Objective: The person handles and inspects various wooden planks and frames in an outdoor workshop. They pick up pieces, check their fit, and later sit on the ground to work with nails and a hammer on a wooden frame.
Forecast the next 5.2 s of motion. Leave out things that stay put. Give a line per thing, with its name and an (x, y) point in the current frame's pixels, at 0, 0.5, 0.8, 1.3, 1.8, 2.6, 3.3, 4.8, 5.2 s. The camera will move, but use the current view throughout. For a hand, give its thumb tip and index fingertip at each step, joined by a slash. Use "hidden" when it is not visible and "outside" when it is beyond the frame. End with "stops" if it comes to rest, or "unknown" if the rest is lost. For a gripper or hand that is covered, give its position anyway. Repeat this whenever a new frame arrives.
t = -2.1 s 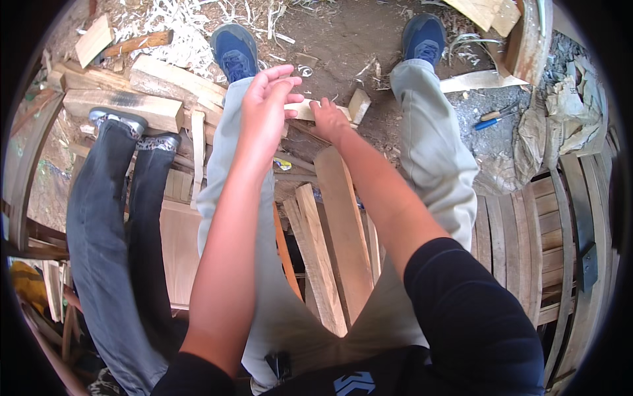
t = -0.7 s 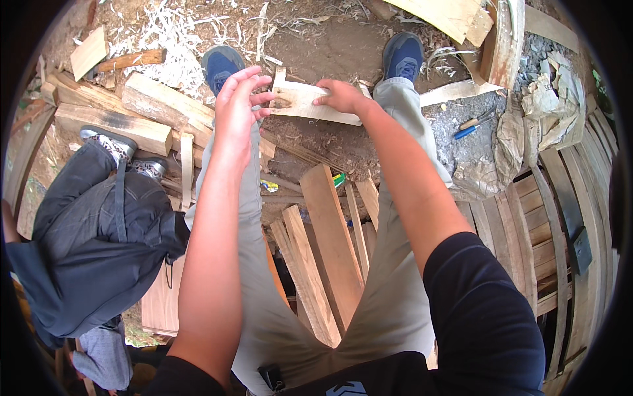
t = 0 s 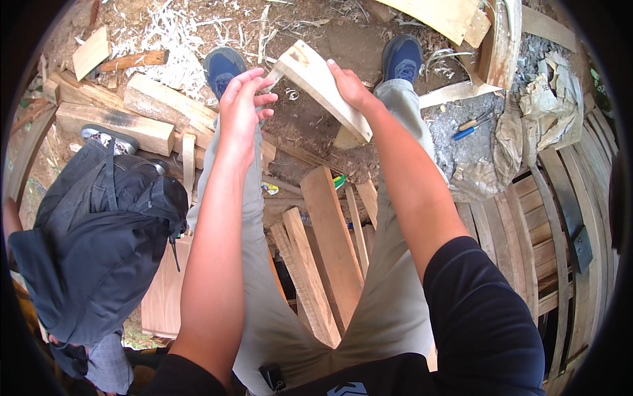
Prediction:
U-shaped wooden frame: (321, 89) (332, 83) (324, 95) (280, 80) (303, 87) (309, 70) (305, 80) stops
wide wooden plank with bark edge: (435, 13) (435, 13) (435, 13) (435, 13) outside (339, 30) (308, 43) (322, 46) (329, 54)
left hand: (258, 78)/(262, 72) (296, 81)/(289, 79) (327, 85)/(312, 84) (289, 67)/(287, 71) (314, 73)/(302, 77) (327, 60)/(285, 64) (324, 67)/(275, 76) (328, 77)/(291, 62) (325, 69)/(281, 64)
right hand: (328, 61)/(326, 69) (325, 70)/(320, 87) (316, 82)/(299, 99) outside (439, 2)/outside (393, 57)/(399, 58) (358, 95)/(369, 90) (351, 114)/(366, 114) (354, 103)/(367, 103)

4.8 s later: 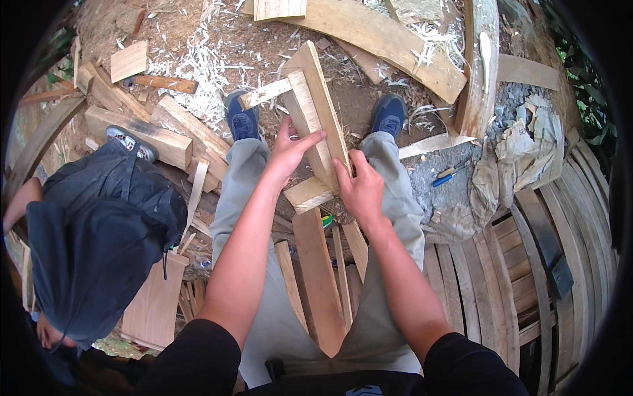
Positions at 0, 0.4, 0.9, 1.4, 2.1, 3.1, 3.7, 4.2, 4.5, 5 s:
U-shaped wooden frame: (310, 132) (308, 132) (327, 126) (348, 119) (335, 126) (325, 122) (321, 113) (312, 115) (318, 116) (366, 134)
wide wooden plank with bark edge: (322, 111) (326, 116) (355, 115) (347, 117) (320, 125) (302, 124) (295, 119) (295, 127) (301, 125) (341, 122)
left hand: (324, 132)/(298, 115) (323, 127)/(291, 116) (317, 129)/(294, 108) (337, 135)/(319, 112) (327, 143)/(302, 118) (306, 121)/(289, 113) (311, 125)/(288, 108) (300, 125)/(280, 116) (312, 126)/(290, 116) (362, 140)/(329, 122)
right hand: (339, 162)/(350, 163) (342, 154)/(352, 154) (372, 144)/(370, 145) (373, 148)/(375, 135) (335, 146)/(343, 141) (329, 145)/(334, 138) (325, 150)/(339, 118) (322, 154)/(329, 124) (331, 155)/(338, 123) (365, 174)/(372, 140)

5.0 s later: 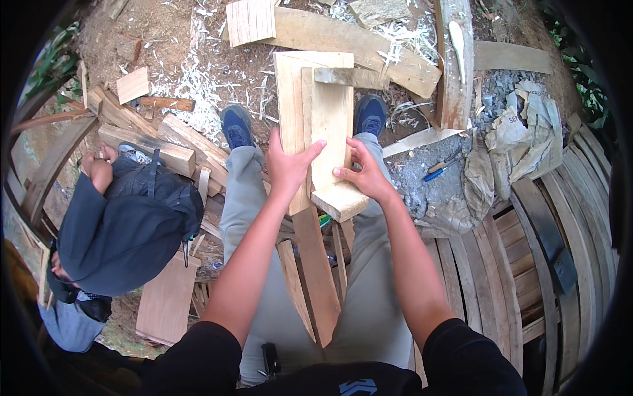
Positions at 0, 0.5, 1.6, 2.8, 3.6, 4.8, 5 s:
U-shaped wooden frame: (331, 137) (288, 135) hidden (320, 89) hidden hidden hidden
wide wooden plank with bark edge: (307, 129) (266, 135) (291, 130) (317, 153) (357, 55) (336, 89) (330, 63)
left hand: (324, 142)/(297, 129) (281, 156)/(260, 143) (276, 141)/(258, 133) (296, 152)/(285, 132) (312, 90)/(307, 76) (310, 103)/(305, 100) (256, 158)/(252, 155)
right hand: (335, 172)/(343, 140) (248, 172)/(292, 133) (296, 137)/(300, 126) (325, 170)/(333, 146) (367, 62)/(370, 60) (347, 103)/(340, 95) (341, 77)/(336, 73)

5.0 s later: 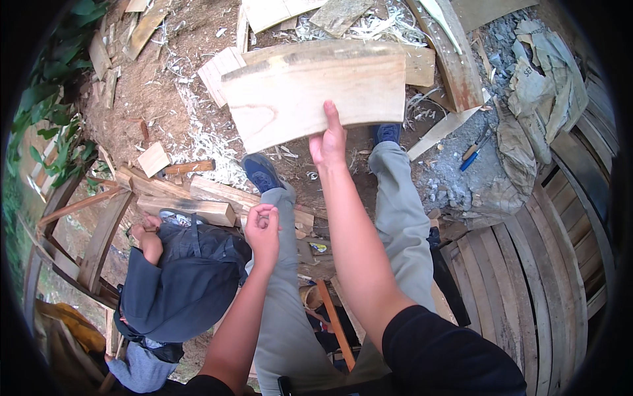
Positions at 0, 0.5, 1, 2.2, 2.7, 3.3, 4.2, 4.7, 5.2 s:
U-shaped wooden frame: hidden hidden hidden hidden (327, 268) (313, 259) hidden hidden hidden
wide wooden plank with bark edge: (316, 91) (313, 69) (317, 67) (333, 131) (358, 266) (331, 254) (315, 258) (322, 258) (310, 259)
left hand: (276, 206)/(272, 203) (300, 79)/(285, 72) (304, 71)/(286, 70) (265, 230)/(264, 222) (230, 238)/(229, 231) (255, 264)/(298, 227) (302, 270)/(291, 241) (308, 271)/(299, 248) (296, 274)/(290, 246)
right hand: (330, 103)/(328, 97) (315, 80)/(325, 75) (316, 79)/(330, 75) (352, 127)/(343, 117) (338, 242)/(307, 251) (356, 235)/(335, 210) (325, 278)/(335, 245) (331, 278)/(341, 247) (319, 285)/(325, 248)

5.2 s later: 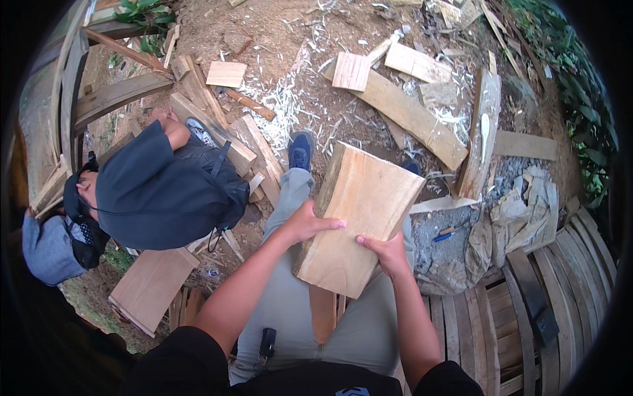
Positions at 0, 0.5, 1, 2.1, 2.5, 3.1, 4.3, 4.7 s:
U-shaped wooden frame: hidden (251, 88) (175, 70) (211, 70) (215, 75) (225, 81) (216, 73) (216, 73)
wide wooden plank with bark edge: (356, 218) (230, 150) (175, 103) (216, 77) (222, 84) (225, 84) (211, 82) (211, 82)
left hand: (343, 223)/(336, 205) (262, 177)/(270, 170) (246, 185)/(254, 178) (308, 129)/(316, 128) (307, 129)/(318, 129) (311, 129)/(320, 129) (321, 246)/(303, 230) (322, 238)/(306, 227)
right hand: (359, 237)/(368, 217) (315, 175)/(329, 157) (250, 98)/(246, 75) (231, 72)/(222, 67) (238, 82)/(226, 76) (247, 84)/(234, 75) (295, 111)/(301, 107) (240, 82)/(259, 76)

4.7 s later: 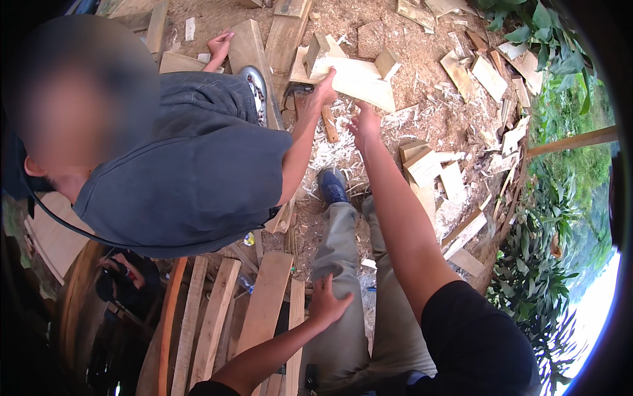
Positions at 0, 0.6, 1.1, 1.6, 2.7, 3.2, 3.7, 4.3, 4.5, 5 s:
U-shaped wooden frame: (348, 69) (350, 68) (353, 61) (416, 99) outside hidden hidden hidden outside hidden
wide wooden plank with bark edge: (344, 79) (338, 79) (346, 75) (407, 136) outside outside outside outside outside outside
left hand: (351, 295)/(330, 275) (348, 291)/(330, 273) (349, 291)/(331, 273) (343, 281)/(329, 265) (373, 291)/(386, 276) (309, 315)/(320, 304) (269, 341)/(274, 333) (232, 367)/(232, 359) (224, 373)/(224, 366) (214, 378)/(212, 371)
right hand: (356, 102)/(366, 105) (347, 98)/(345, 72) (354, 85)/(347, 62) (428, 150)/(428, 120) outside/(414, 382) outside/(257, 364) outside/(224, 375) outside/(206, 389) outside/(200, 394) outside

